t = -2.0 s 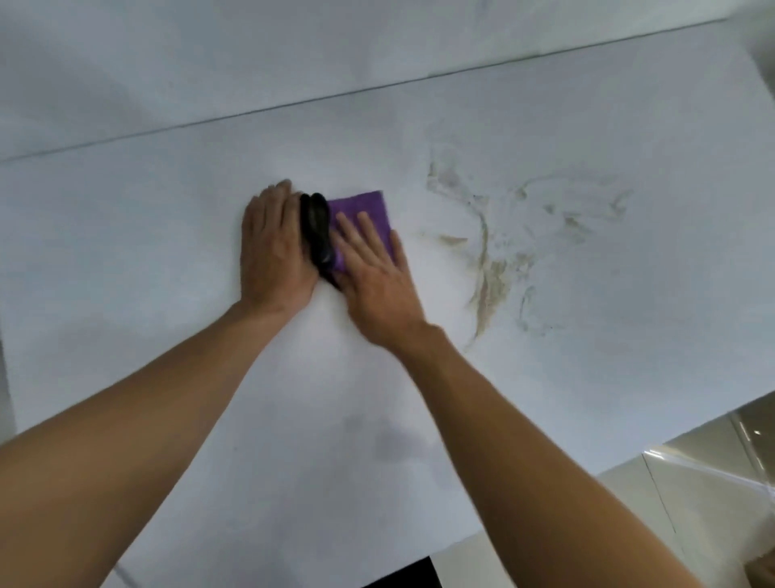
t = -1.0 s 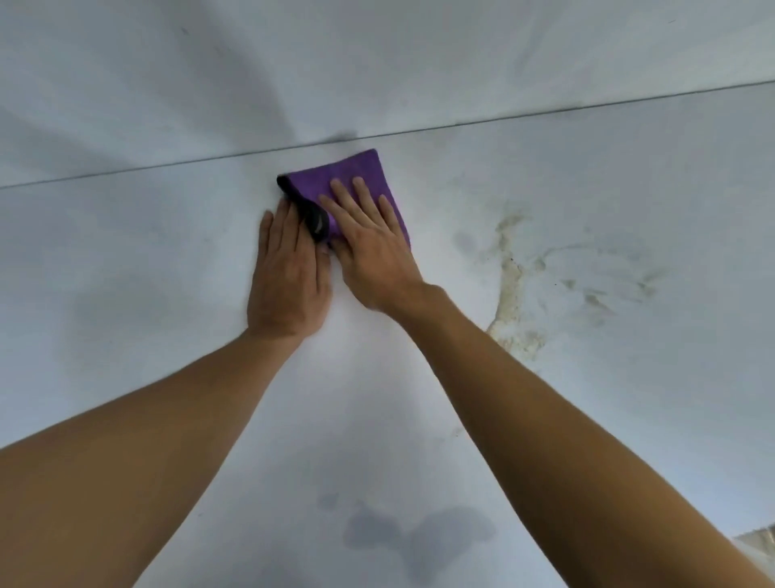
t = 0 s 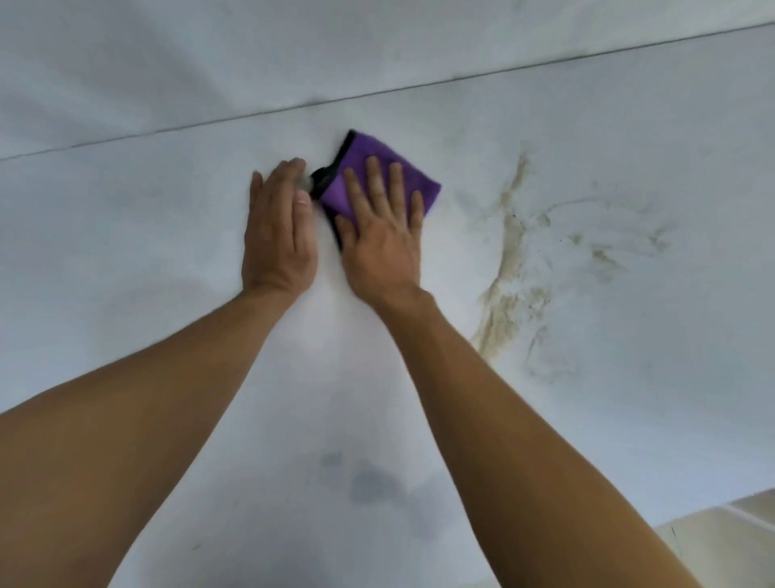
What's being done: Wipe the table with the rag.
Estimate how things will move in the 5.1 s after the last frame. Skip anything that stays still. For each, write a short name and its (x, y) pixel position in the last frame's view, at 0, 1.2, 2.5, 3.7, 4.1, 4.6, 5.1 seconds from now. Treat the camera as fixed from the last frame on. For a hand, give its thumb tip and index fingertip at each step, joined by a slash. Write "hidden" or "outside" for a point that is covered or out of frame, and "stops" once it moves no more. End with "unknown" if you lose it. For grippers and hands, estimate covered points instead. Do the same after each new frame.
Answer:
purple rag with black trim: (375, 190) (413, 424) (677, 435) (556, 427) (564, 418) (729, 489) (626, 505)
left hand: (293, 193)/(293, 164) (349, 448)/(344, 398) (575, 526)/(564, 471) (566, 450)/(539, 409) (559, 432)/(524, 396) (710, 506)/(733, 481) (565, 531)/(541, 484)
right hand: (339, 214)/(351, 171) (415, 471)/(395, 412) (669, 460)/(671, 410) (686, 477)/(713, 424) (710, 489)/(736, 435) (743, 502)/(759, 441) (606, 530)/(598, 473)

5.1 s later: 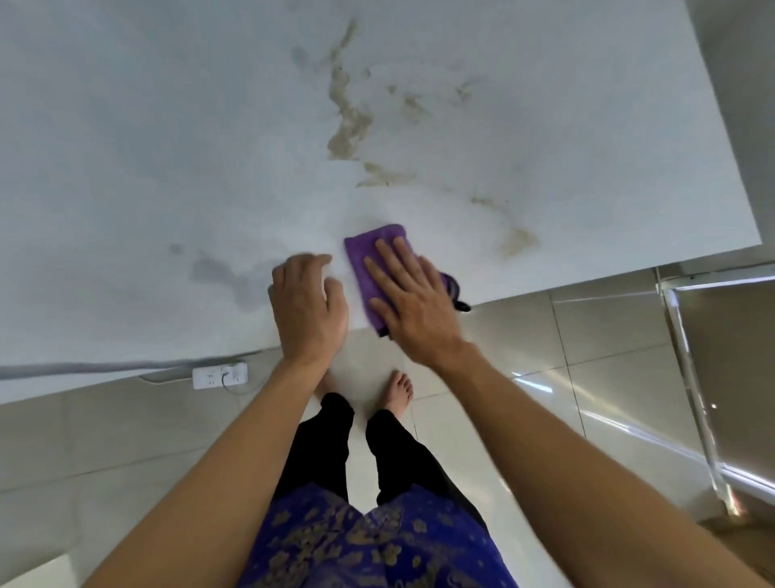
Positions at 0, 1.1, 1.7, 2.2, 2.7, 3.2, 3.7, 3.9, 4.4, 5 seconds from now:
purple rag with black trim: (392, 279) (320, 257) (399, 156) (453, 123) (335, 123) (312, 133) (280, 105) (356, 52) (316, 24) outside
left hand: (326, 280)/(328, 263) (262, 248)/(253, 210) (252, 158)/(244, 124) (250, 157)/(244, 125) (247, 155)/(239, 123) (249, 156)/(240, 124) (235, 90)/(221, 50) (236, 82)/(219, 45) (228, 79)/(212, 44) (229, 81)/(214, 46)
right hand: (374, 296)/(372, 253) (314, 284)/(299, 249) (402, 178)/(395, 151) (459, 142)/(453, 123) (345, 156)/(332, 123) (321, 173)/(300, 130) (264, 135)/(249, 98) (350, 81)/(346, 57) (318, 61)/(303, 26) outside

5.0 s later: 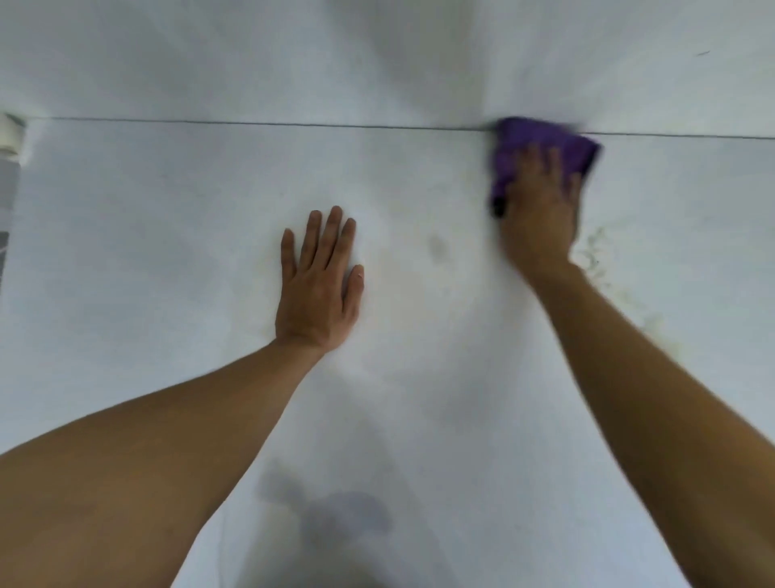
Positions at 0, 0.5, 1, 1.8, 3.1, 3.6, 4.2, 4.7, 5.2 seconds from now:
purple rag with black trim: (540, 162) (665, 279) (676, 406) (444, 375) (574, 181) (559, 204) (549, 232) (727, 217) outside
left hand: (352, 267)/(345, 223) (355, 270)/(346, 225) (603, 354)/(557, 326) (478, 381)/(423, 336) (594, 212)/(604, 169) (569, 231)/(564, 188) (577, 245)/(557, 206) (718, 252)/(742, 219) outside
right hand: (515, 197)/(523, 155) (649, 222)/(682, 260) (720, 318)/(675, 366) (527, 424)/(525, 432) (720, 291)/(745, 249) (719, 290)/(743, 249) outside outside outside

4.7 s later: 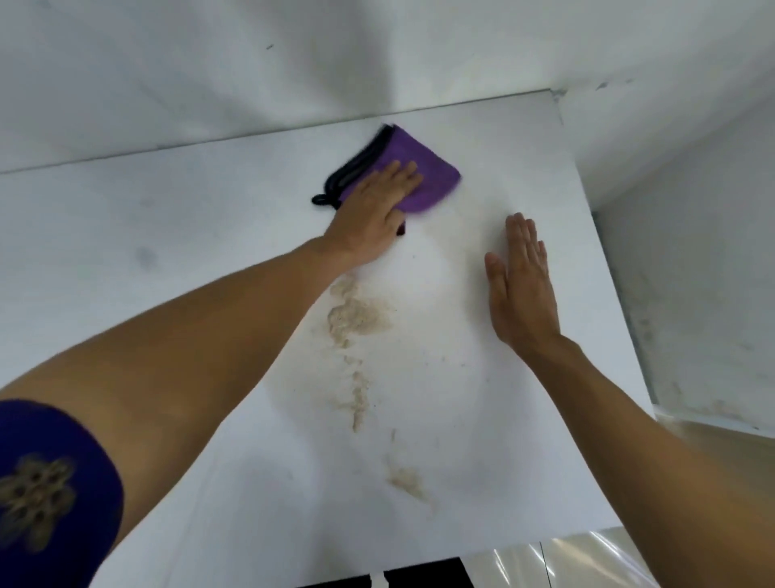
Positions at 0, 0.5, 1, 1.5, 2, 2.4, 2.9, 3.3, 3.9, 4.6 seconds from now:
purple rag with black trim: (391, 178) (463, 191) (548, 209) (463, 203) (366, 171) (351, 278) (327, 253) (210, 325) (130, 442) (323, 521)
left hand: (392, 210)/(413, 177) (453, 223)/(477, 195) (531, 226)/(554, 237) (295, 219)/(302, 199) (268, 209)/(275, 191) (256, 301)/(271, 275) (211, 314)/(221, 289) (101, 364)/(103, 334) (135, 459)/(120, 416) (213, 531)/(233, 498)
right hand: (496, 254)/(516, 219) (556, 269)/(582, 239) (591, 264)/(602, 244) (453, 206)/(473, 177) (364, 192)/(343, 161) (370, 286)/(334, 272) (341, 253)/(313, 252) (201, 343)/(168, 343) (296, 503)/(268, 494) (282, 551)/(289, 485)

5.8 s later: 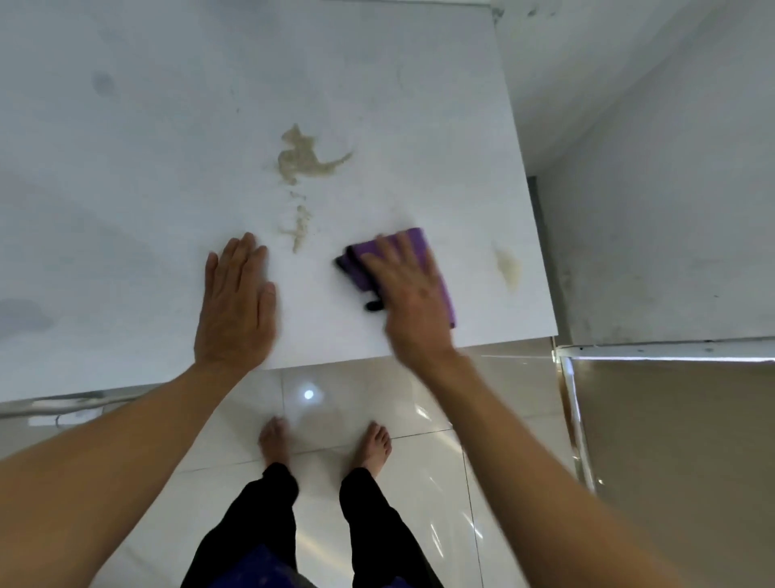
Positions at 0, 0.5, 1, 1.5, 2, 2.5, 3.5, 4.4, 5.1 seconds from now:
purple rag with black trim: (397, 275) (343, 310) (254, 226) (208, 254) (261, 235) (316, 171) (232, 175) (220, 136) (301, 214)
left hand: (264, 283)/(259, 249) (224, 276)/(234, 250) (107, 243)/(83, 200) (150, 191)/(145, 155) (148, 187)/(143, 150) (136, 180)/(137, 148) (136, 179)/(138, 149) (77, 189)/(101, 153) (99, 266)/(96, 230)
right hand: (395, 297)/(374, 252) (338, 334)/(317, 297) (231, 246)/(222, 207) (186, 289)/(176, 245) (243, 254)/(251, 215) (298, 175)/(307, 139) (216, 201)/(206, 162) (233, 173)/(214, 123) (305, 241)/(310, 209)

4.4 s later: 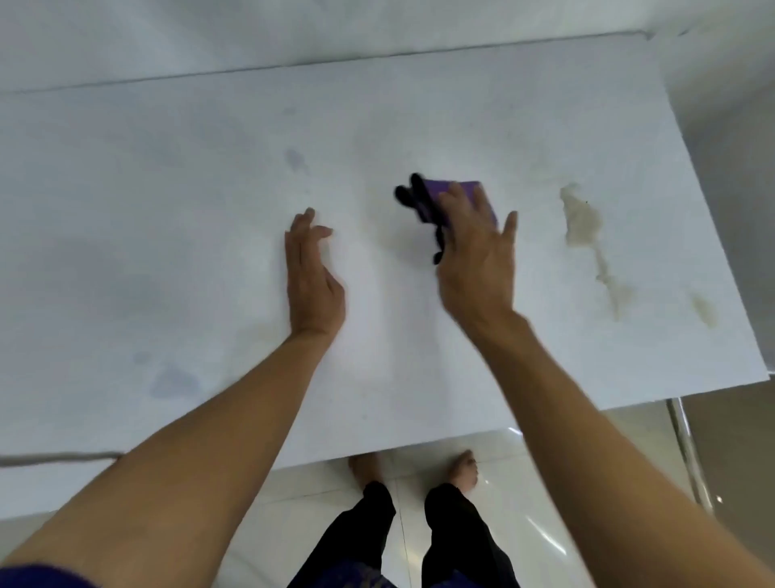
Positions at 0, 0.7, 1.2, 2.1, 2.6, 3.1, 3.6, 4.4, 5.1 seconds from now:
purple rag with black trim: (448, 212) (500, 273) (515, 327) (687, 308) (755, 272) outside (765, 271) (506, 194) (533, 115)
left hand: (307, 270)/(326, 234) (341, 344)/(324, 307) (518, 324)/(473, 281) (694, 314)/(663, 279) (755, 286)/(758, 279) outside (761, 257)/(732, 259) (539, 213)/(518, 177) (543, 133)/(534, 104)
right hand: (460, 246)/(441, 200) (508, 300)/(506, 267) (655, 371)/(679, 328) (770, 353)/(752, 365) outside/(758, 360) outside outside (661, 282)/(684, 252) (660, 282)/(685, 251)

